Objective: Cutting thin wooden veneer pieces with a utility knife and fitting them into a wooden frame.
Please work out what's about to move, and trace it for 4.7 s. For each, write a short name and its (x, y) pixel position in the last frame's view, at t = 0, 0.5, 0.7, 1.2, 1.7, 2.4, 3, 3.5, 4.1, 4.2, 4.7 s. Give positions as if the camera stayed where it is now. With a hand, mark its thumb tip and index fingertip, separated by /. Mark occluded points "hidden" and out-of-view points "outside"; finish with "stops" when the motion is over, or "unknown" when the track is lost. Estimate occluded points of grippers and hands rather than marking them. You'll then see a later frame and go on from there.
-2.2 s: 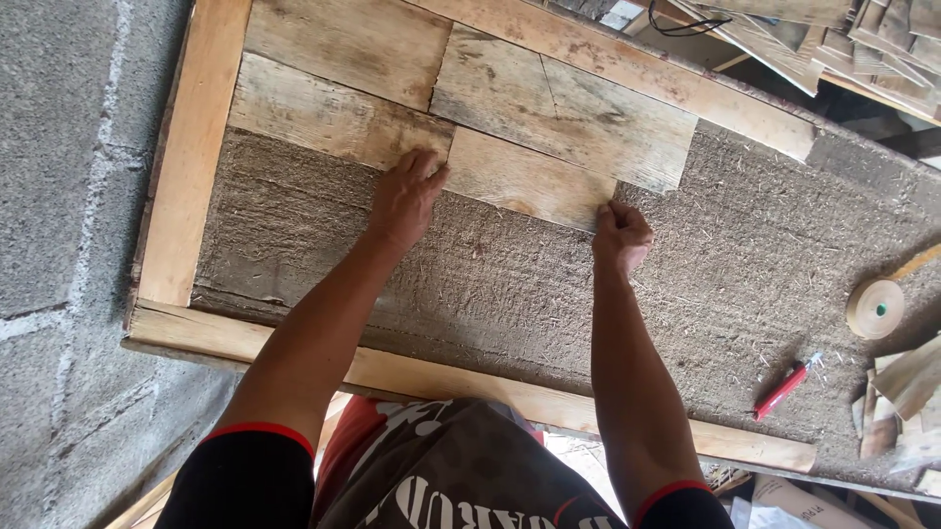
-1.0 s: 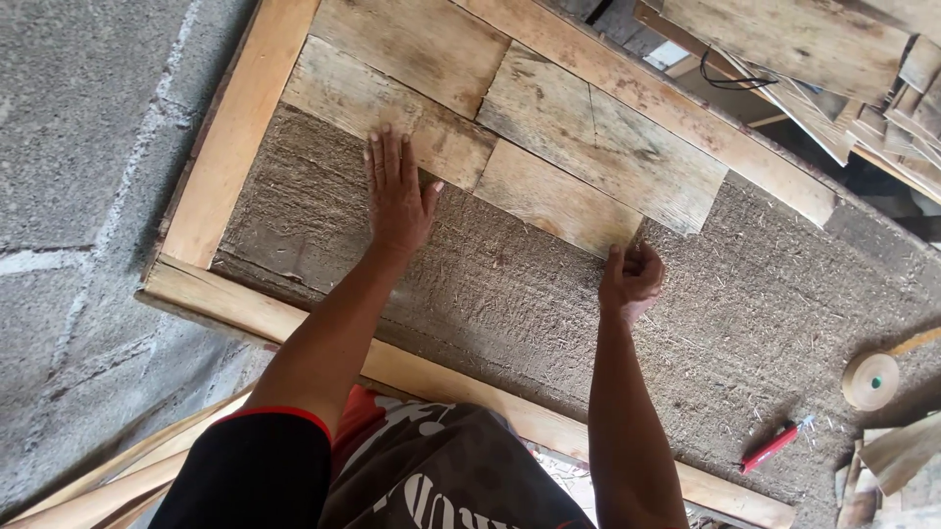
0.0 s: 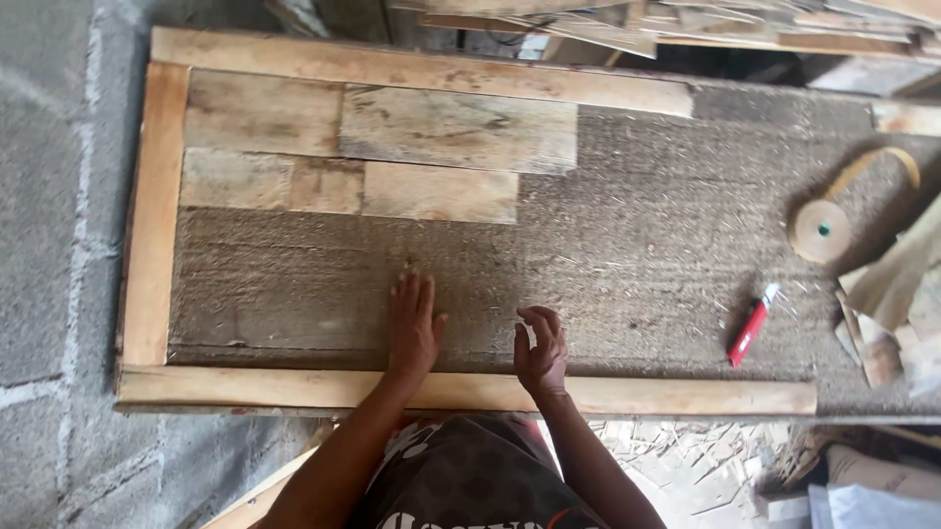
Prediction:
long mottled wood veneer piece: hidden outside outside outside outside outside (779, 242) (734, 258) (655, 269) stops
left hand: (443, 311)/(426, 275) (501, 338)/(492, 299) (502, 339)/(491, 304) (508, 342)/(501, 305) (506, 344)/(500, 309) (506, 346)/(500, 308) (507, 347)/(503, 310) (509, 344)/(502, 310) (489, 333)/(486, 298) stops
right hand: (523, 325)/(524, 311) (670, 341)/(677, 330) (737, 343)/(744, 335) (891, 335)/(899, 330) (908, 313)/(908, 307) (908, 327)/(898, 317) (685, 309)/(694, 302) (639, 321)/(646, 319) (611, 331)/(605, 318) (641, 311)/(638, 275) (668, 302)/(649, 237)

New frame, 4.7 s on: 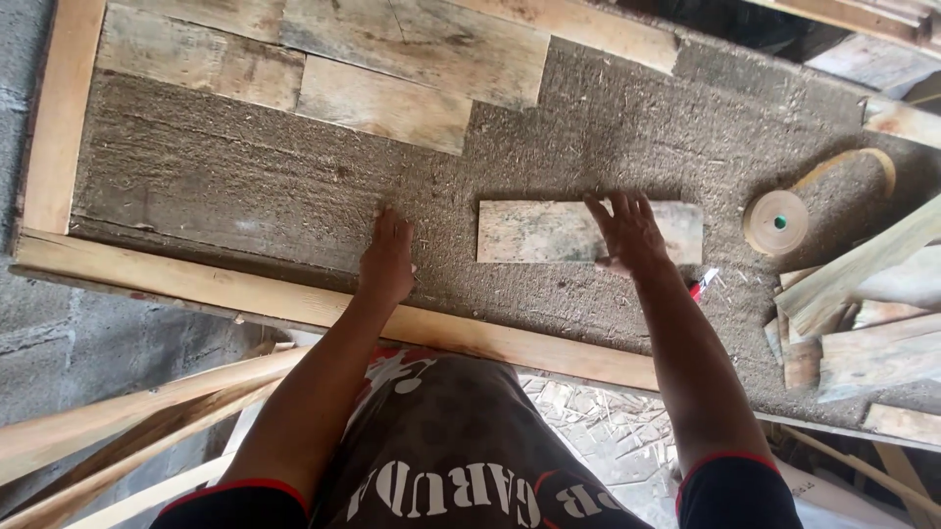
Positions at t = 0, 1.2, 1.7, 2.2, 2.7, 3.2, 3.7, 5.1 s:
long mottled wood veneer piece: (590, 232) (519, 241) (546, 229) (562, 220) (590, 187) (593, 169) (591, 161) (581, 150)
left hand: (410, 264)/(408, 225) (401, 203)/(424, 221) (418, 205)/(422, 203) (424, 201)/(427, 200) (465, 178)/(471, 179) (447, 151)/(459, 131) (450, 147)/(462, 122) (448, 150)/(478, 127)
right hand: (594, 265)/(586, 192) (607, 254)/(609, 253) (660, 247)/(680, 233) (703, 293)/(664, 241) (596, 221)/(591, 215) (603, 197)/(599, 196) (601, 187)/(595, 189) (592, 172)/(585, 182)

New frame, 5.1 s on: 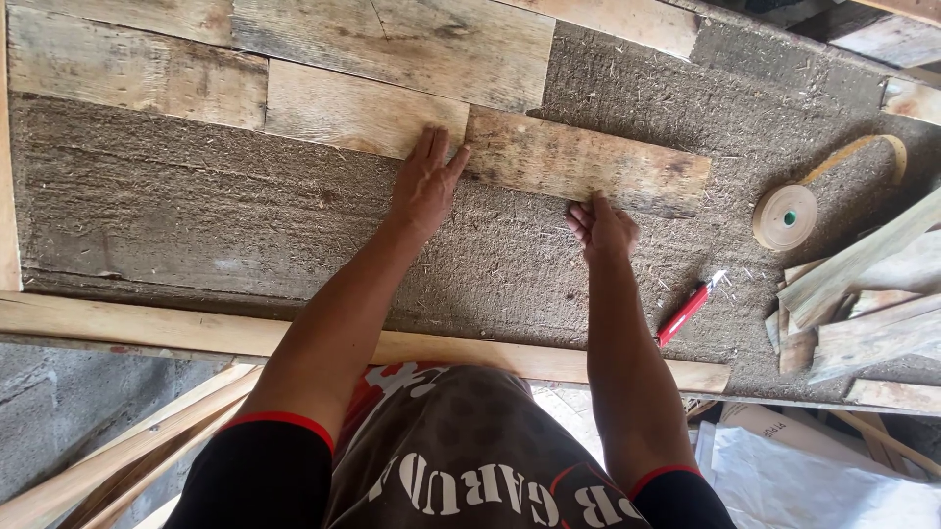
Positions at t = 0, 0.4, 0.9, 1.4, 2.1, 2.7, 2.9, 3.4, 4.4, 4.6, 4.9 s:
long mottled wood veneer piece: (585, 162) (585, 163) (585, 163) (585, 163) (585, 163) (585, 163) (585, 163) (581, 166) (593, 173) (644, 188) (680, 177)
red utility knife: (688, 309) (688, 309) (693, 312) (639, 244) (521, 191) (588, 287) stops
right hand: (599, 193)/(590, 203) (626, 217)/(619, 224) (685, 304)/(713, 308) (639, 245)/(629, 235) (524, 189)/(516, 188) (586, 286)/(581, 282) (587, 288)/(585, 282) (680, 215)/(688, 218) (670, 216)/(664, 212) (732, 217)/(725, 206) (780, 144)/(771, 125)

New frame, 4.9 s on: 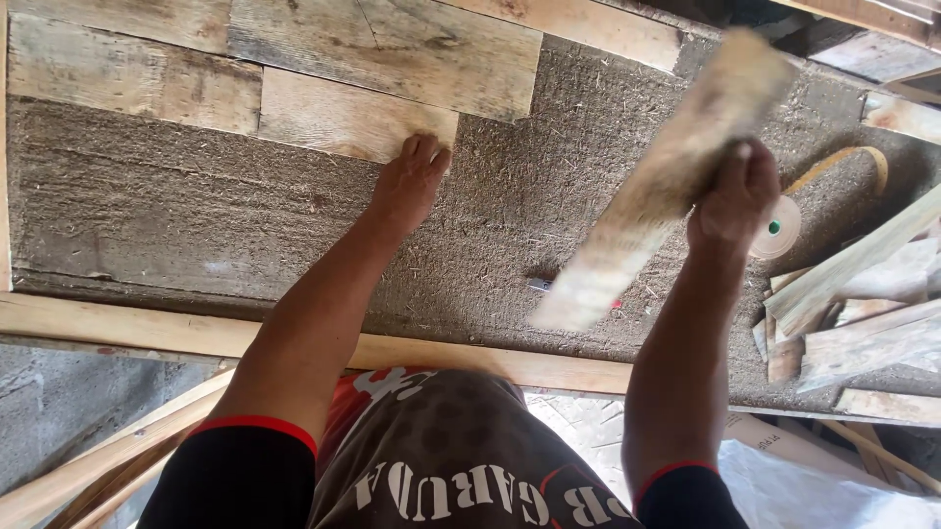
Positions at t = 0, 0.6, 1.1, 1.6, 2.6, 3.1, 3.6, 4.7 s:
long mottled wood veneer piece: (665, 179) (593, 181) (592, 172) (593, 173) (587, 165) (585, 166) (579, 165) (575, 158)
left hand: (424, 175)/(444, 147) (420, 177)/(453, 147) (428, 182)/(459, 147) (429, 179)/(465, 153) (430, 183)/(463, 155) (427, 182)/(462, 154) stops
right hand: (761, 146)/(752, 128) (536, 123)/(536, 125) (526, 116)/(531, 116) (526, 109)/(527, 118) (525, 107)/(528, 117) (526, 107)/(530, 120) (522, 112)/(527, 119) (578, 211)/(576, 220)

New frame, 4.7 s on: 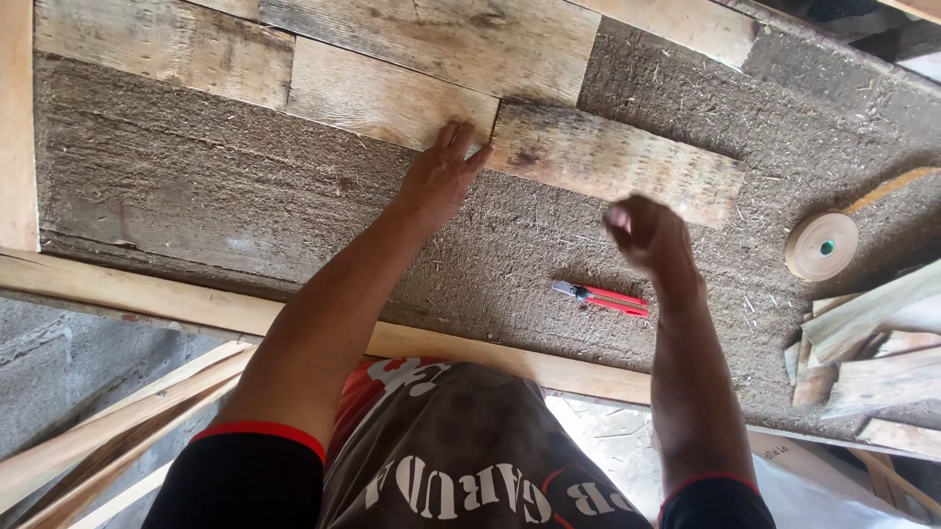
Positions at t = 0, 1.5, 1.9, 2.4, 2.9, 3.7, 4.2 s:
right hand: (611, 217)/(607, 226) (722, 212)/(730, 220) (719, 214)/(727, 221) (719, 215)/(730, 219) (715, 216)/(723, 221) (647, 271)/(664, 256) (596, 307)/(603, 288)

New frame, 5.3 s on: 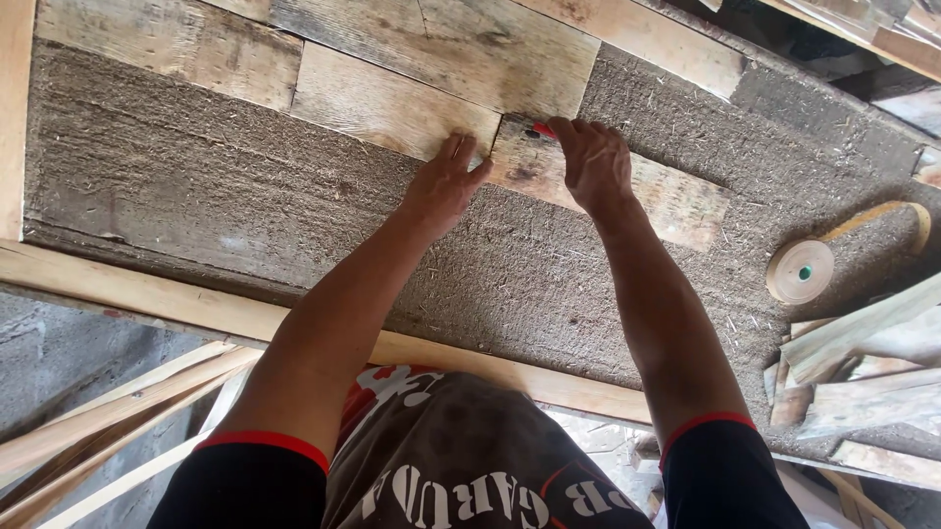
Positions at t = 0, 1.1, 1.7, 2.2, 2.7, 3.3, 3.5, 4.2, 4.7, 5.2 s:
long mottled wood veneer piece: (607, 182) (607, 182) (607, 182) (607, 181) (620, 174) (665, 172) (664, 198) (593, 201) (599, 191) (597, 188)
red utility knife: (550, 132) (548, 132) (545, 125) (546, 131) (569, 125) (702, 109) (764, 109) (655, 128) (650, 118) (643, 114)
left hand: (462, 180)/(491, 156) (463, 182)/(494, 155) (467, 184)/(487, 145) (502, 168)/(482, 143) (523, 167)/(507, 151) (609, 132)/(610, 133) (655, 86)/(649, 97) (616, 95)/(596, 87) (575, 240)/(591, 203) (553, 309)/(584, 244)
right hand: (569, 132)/(550, 125) (566, 130)/(552, 126) (558, 131)/(550, 126) (564, 135)/(555, 128) (591, 125)/(576, 118) (744, 142)/(745, 117) (803, 148)/(802, 124) (675, 162)/(691, 119) (664, 157)/(679, 102) (654, 161)/(674, 103)

